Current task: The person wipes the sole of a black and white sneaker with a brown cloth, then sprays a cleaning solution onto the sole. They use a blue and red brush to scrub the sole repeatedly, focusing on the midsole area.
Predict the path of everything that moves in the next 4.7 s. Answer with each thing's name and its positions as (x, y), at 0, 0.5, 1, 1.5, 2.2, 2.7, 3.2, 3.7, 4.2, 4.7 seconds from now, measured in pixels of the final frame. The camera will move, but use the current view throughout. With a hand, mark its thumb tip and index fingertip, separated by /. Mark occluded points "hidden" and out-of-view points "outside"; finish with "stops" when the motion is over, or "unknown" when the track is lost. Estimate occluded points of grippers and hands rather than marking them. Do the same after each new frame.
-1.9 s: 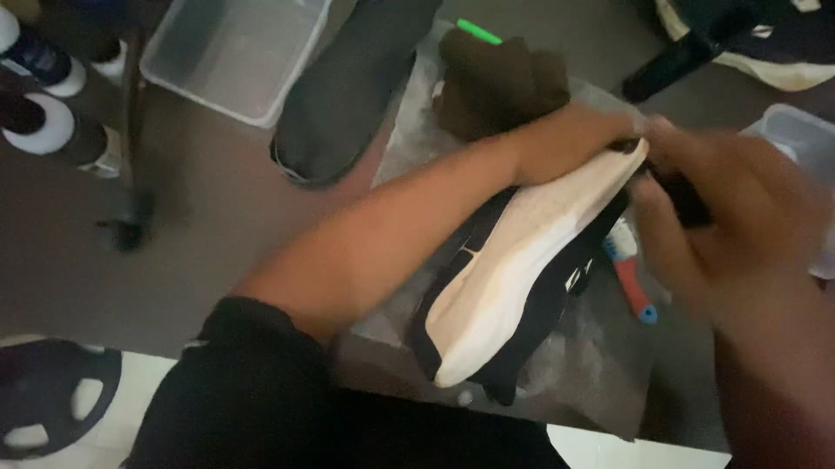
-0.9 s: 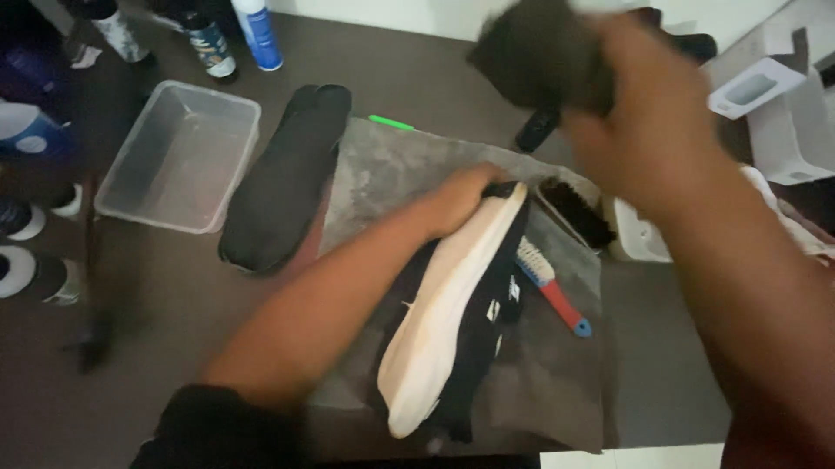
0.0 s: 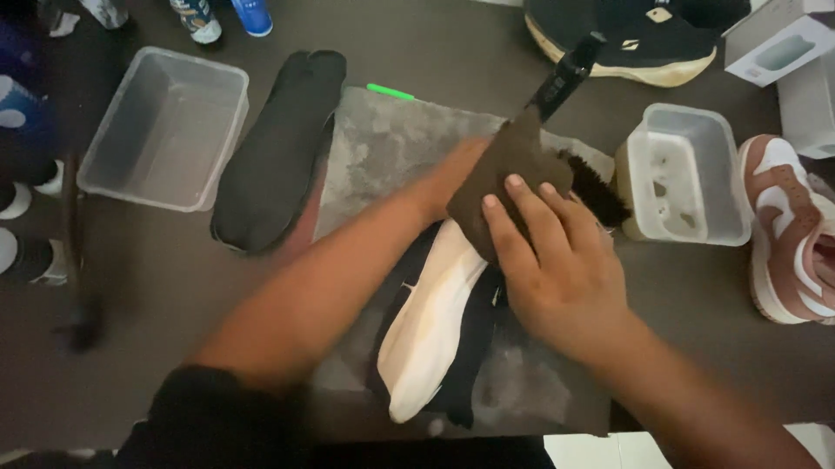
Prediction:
black sneaker with white sole: (444, 300) (452, 299) (454, 288) (453, 292) (465, 288) (468, 274) (468, 264) (472, 231) (471, 231) (472, 213)
brown cloth: (506, 182) (490, 234) (467, 327) (536, 172) (448, 287) (440, 338) (432, 386) (626, 225) (458, 245) (479, 347)
left hand: (528, 173)/(531, 165) (513, 194)/(506, 172) (502, 159)/(503, 170) (498, 158)/(517, 157) (499, 160)/(501, 167) (502, 148)/(503, 174) (492, 137)/(503, 155) (443, 83)/(460, 77) (462, 109)/(457, 85) (451, 93)/(463, 86)
right hand: (513, 229)/(490, 205) (476, 313)/(452, 283) (549, 436)/(459, 382) (577, 251)/(544, 172) (432, 362)/(420, 352) (427, 408)/(422, 415) (457, 462)/(444, 468) (615, 309)/(684, 211) (471, 318)/(428, 266) (488, 412)/(460, 388)

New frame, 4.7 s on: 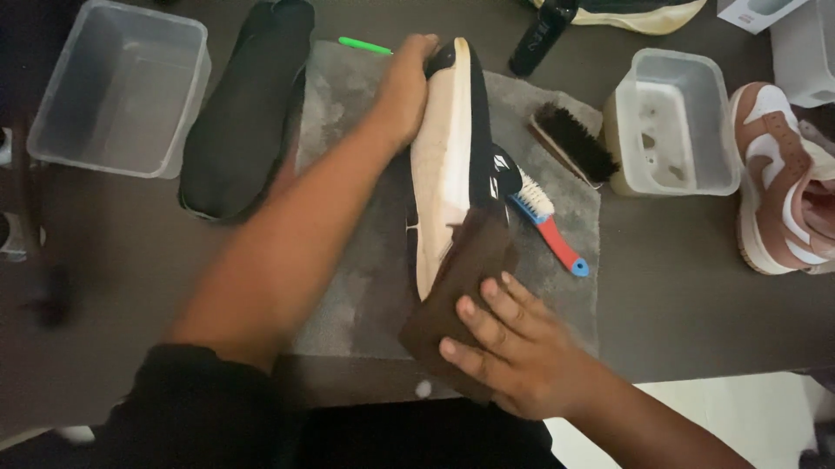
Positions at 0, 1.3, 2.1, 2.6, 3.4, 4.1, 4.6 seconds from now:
black sneaker with white sole: (457, 176) (448, 194) (459, 188) (457, 190) (463, 199) (470, 194) (472, 186)
brown cloth: (463, 306) (465, 210) (473, 331) (490, 363) (461, 170) (460, 271) (477, 321)
left hand: (429, 45)/(442, 39) (425, 53)/(430, 35) (431, 50)/(444, 45) (424, 48)/(438, 41) (435, 54)/(444, 42) (442, 57)/(452, 47) (440, 61)/(450, 38)
right hand: (474, 369)/(445, 346) (517, 277)/(478, 191) (490, 376)/(454, 351) (507, 419)/(474, 378) (437, 218)/(419, 197) (464, 328)/(448, 291) (480, 369)/(458, 346)

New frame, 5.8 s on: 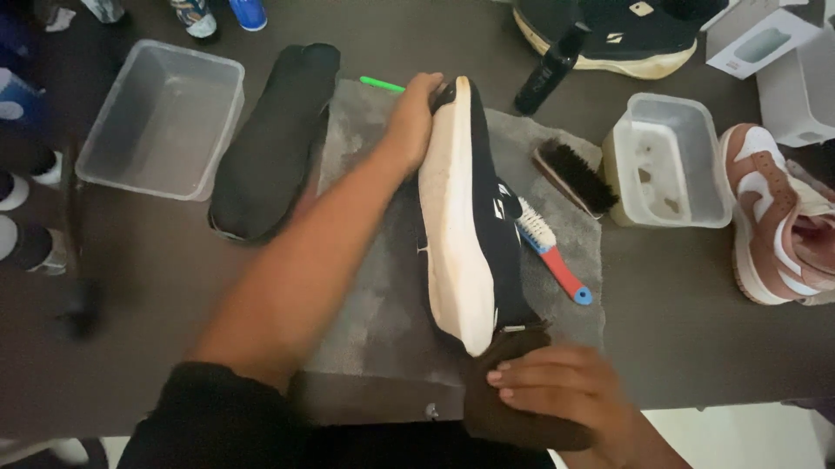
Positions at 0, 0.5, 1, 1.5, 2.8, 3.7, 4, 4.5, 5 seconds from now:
black sneaker with white sole: (467, 219) (436, 221) (419, 222) (428, 225) (439, 240) (453, 238) (452, 238) (448, 246) (488, 215)
brown cloth: (519, 391) (608, 288) (539, 137) (489, 162) (509, 153) stops
blue and red scrub brush: (552, 255) (552, 255) (552, 255) (552, 255) (550, 243) (549, 240) (548, 238) (562, 245) (564, 240)
left hand: (435, 77)/(447, 86) (424, 61)/(430, 85) (415, 55)/(431, 96) (423, 60)/(434, 94) (437, 117)/(449, 87) (458, 101)/(474, 91) (463, 85)/(481, 99) (454, 104)/(469, 93) (525, 64)/(512, 108)
right hand: (527, 415)/(503, 394) (649, 295)/(640, 262) (566, 117)/(584, 62) (516, 132)/(521, 108) (541, 269)/(553, 226) (545, 262)/(553, 214) (541, 257)/(552, 214) (549, 259)/(566, 205) (548, 261)/(565, 202)

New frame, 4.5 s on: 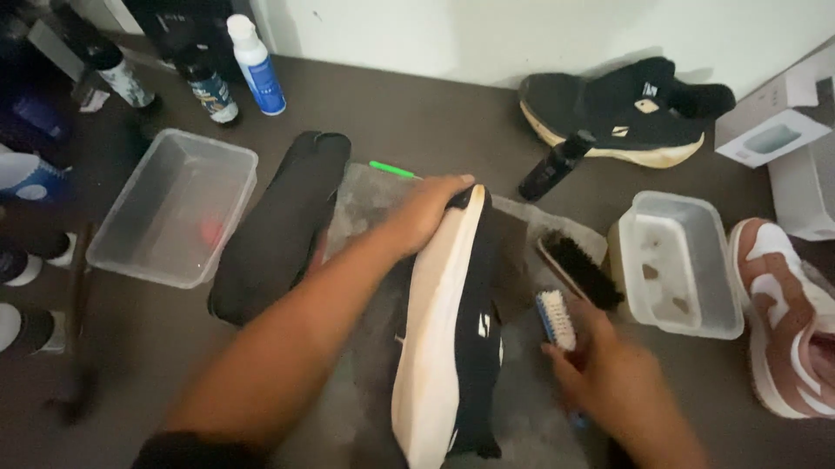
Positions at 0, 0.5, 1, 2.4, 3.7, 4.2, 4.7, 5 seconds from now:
black sneaker with white sole: (447, 332) (480, 358) (484, 360) (466, 339) stops
left hand: (460, 192)/(476, 178) (523, 206)/(510, 241) (526, 208)/(524, 243) (486, 200)/(475, 228) (488, 202)/(503, 224) (488, 200)/(497, 225) (487, 199)/(479, 230) (488, 200)/(486, 231)

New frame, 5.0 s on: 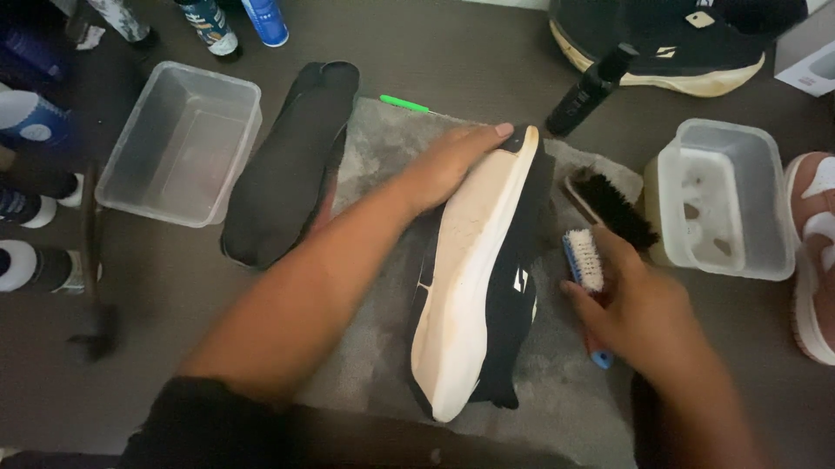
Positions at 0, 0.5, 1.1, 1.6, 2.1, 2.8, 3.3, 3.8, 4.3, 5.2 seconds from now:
black sneaker with white sole: (476, 276) (475, 278) (474, 285) (494, 313) (505, 327) (478, 289) (471, 273) (472, 278) (474, 283) (465, 277)
small black spray bottle: (590, 91) (590, 91) (590, 91) (590, 91) (590, 91) (590, 91) (590, 91) (590, 91) (589, 92) (695, 224)
left hand: (508, 126)/(504, 165) (506, 127)/(500, 163) (502, 130)/(521, 149) (555, 166)/(559, 181) (572, 186)/(569, 198) (522, 131)/(530, 152) (512, 119)/(526, 145) (495, 114)/(507, 140) (511, 120)/(523, 154) (494, 116)/(504, 147)
right hand: (572, 293)/(600, 233) (573, 291)/(600, 235) (568, 300)/(608, 230) (588, 293)/(620, 235) (583, 295)/(608, 235) (603, 297)/(621, 283) (558, 294)/(578, 244) (607, 128)/(653, 71) (574, 99)/(600, 87) (683, 233)/(688, 190)

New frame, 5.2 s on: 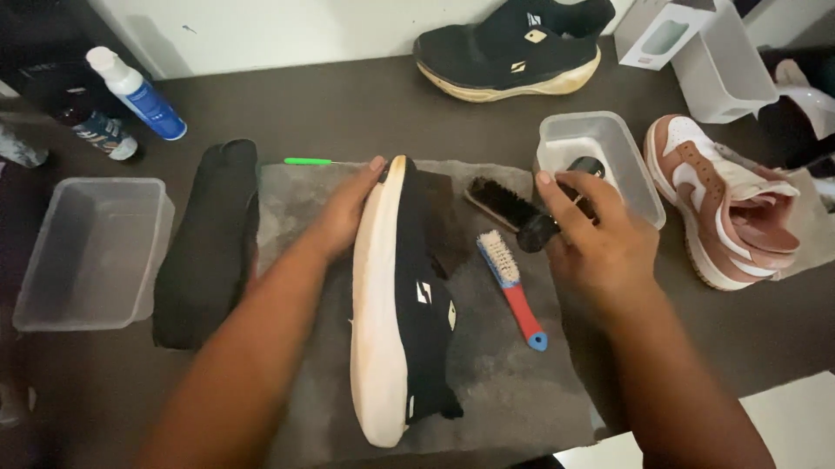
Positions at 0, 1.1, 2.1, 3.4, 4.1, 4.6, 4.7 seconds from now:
small black spray bottle: (561, 205) (563, 205) (567, 206) (578, 200) (566, 203) (580, 171) (555, 143)
right hand: (557, 215)/(539, 180) (552, 208)/(531, 190) (559, 211)/(534, 195) (569, 195)/(544, 186) (567, 207)/(561, 163) (549, 175)/(578, 124) (530, 155)/(553, 109)

